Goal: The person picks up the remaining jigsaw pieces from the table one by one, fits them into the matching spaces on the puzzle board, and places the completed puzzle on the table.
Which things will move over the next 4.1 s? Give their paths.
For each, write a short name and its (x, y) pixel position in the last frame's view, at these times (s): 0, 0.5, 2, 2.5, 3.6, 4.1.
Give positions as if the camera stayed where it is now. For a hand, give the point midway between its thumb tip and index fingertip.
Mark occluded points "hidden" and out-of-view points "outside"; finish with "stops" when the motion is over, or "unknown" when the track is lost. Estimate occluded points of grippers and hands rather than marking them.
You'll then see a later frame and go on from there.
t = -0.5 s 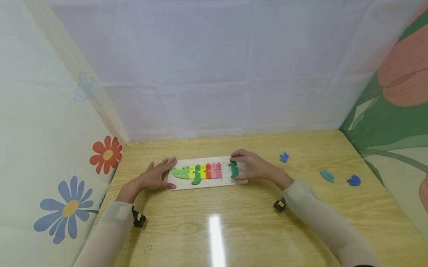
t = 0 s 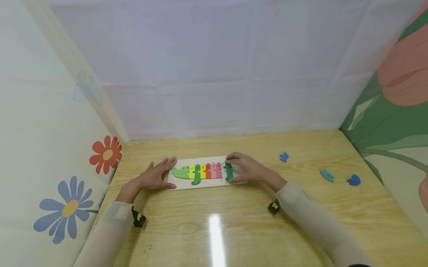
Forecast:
right hand: (220, 172) (217, 173) (215, 175) (215, 174) (225, 169) (234, 166)

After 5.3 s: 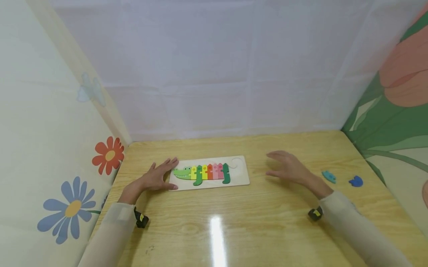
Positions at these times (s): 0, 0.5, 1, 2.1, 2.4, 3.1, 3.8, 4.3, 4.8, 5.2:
small blue puzzle piece: (286, 158) (286, 158) (286, 158) (285, 158) (285, 158) (284, 159) (283, 159) (279, 159) (273, 160) (270, 161)
right hand: (260, 165) (270, 162) (277, 161) (278, 159) (278, 159) (277, 159) (276, 159) (271, 160) (266, 161) (263, 163)

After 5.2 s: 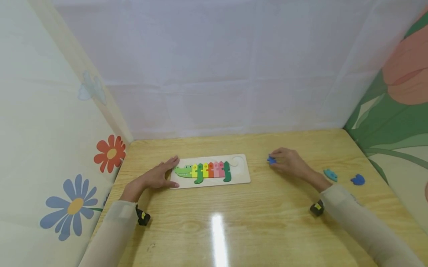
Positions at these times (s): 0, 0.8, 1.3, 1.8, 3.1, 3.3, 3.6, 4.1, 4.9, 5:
small blue puzzle piece: (272, 159) (263, 161) (256, 163) (250, 165) (235, 169) stops
right hand: (264, 161) (255, 163) (248, 164) (241, 166) (226, 170) stops

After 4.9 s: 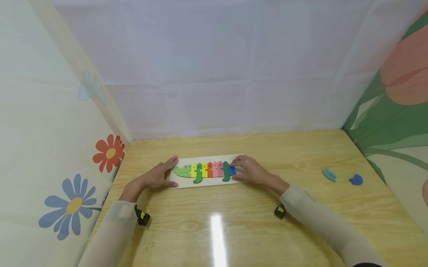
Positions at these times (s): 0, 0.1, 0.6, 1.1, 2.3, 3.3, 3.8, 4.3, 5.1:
right hand: (224, 172) (225, 172) (232, 169) (242, 168) (273, 170) (299, 172) (311, 172) (318, 174) (320, 174)

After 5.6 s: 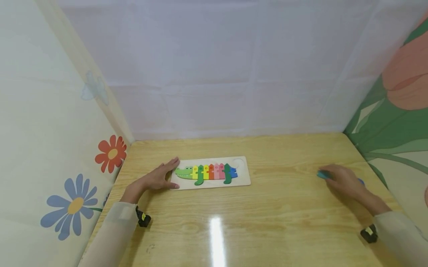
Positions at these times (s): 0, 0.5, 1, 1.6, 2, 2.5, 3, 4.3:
turquoise puzzle piece: (324, 175) (320, 173) (321, 173) (320, 172) (318, 172) (316, 171) (312, 168) (289, 159)
right hand: (316, 174) (311, 172) (311, 173) (309, 173) (308, 172) (306, 171) (301, 168) (280, 160)

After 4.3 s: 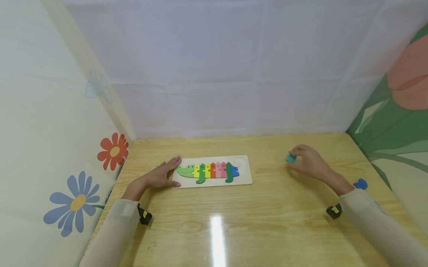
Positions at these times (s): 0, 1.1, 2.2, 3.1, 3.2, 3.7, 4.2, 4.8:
turquoise puzzle piece: (291, 159) (275, 156) (261, 160) (252, 161) (251, 162) (246, 164) (244, 167) (242, 168)
right hand: (282, 159) (266, 156) (252, 161) (243, 163) (242, 163) (237, 166) (235, 168) (233, 170)

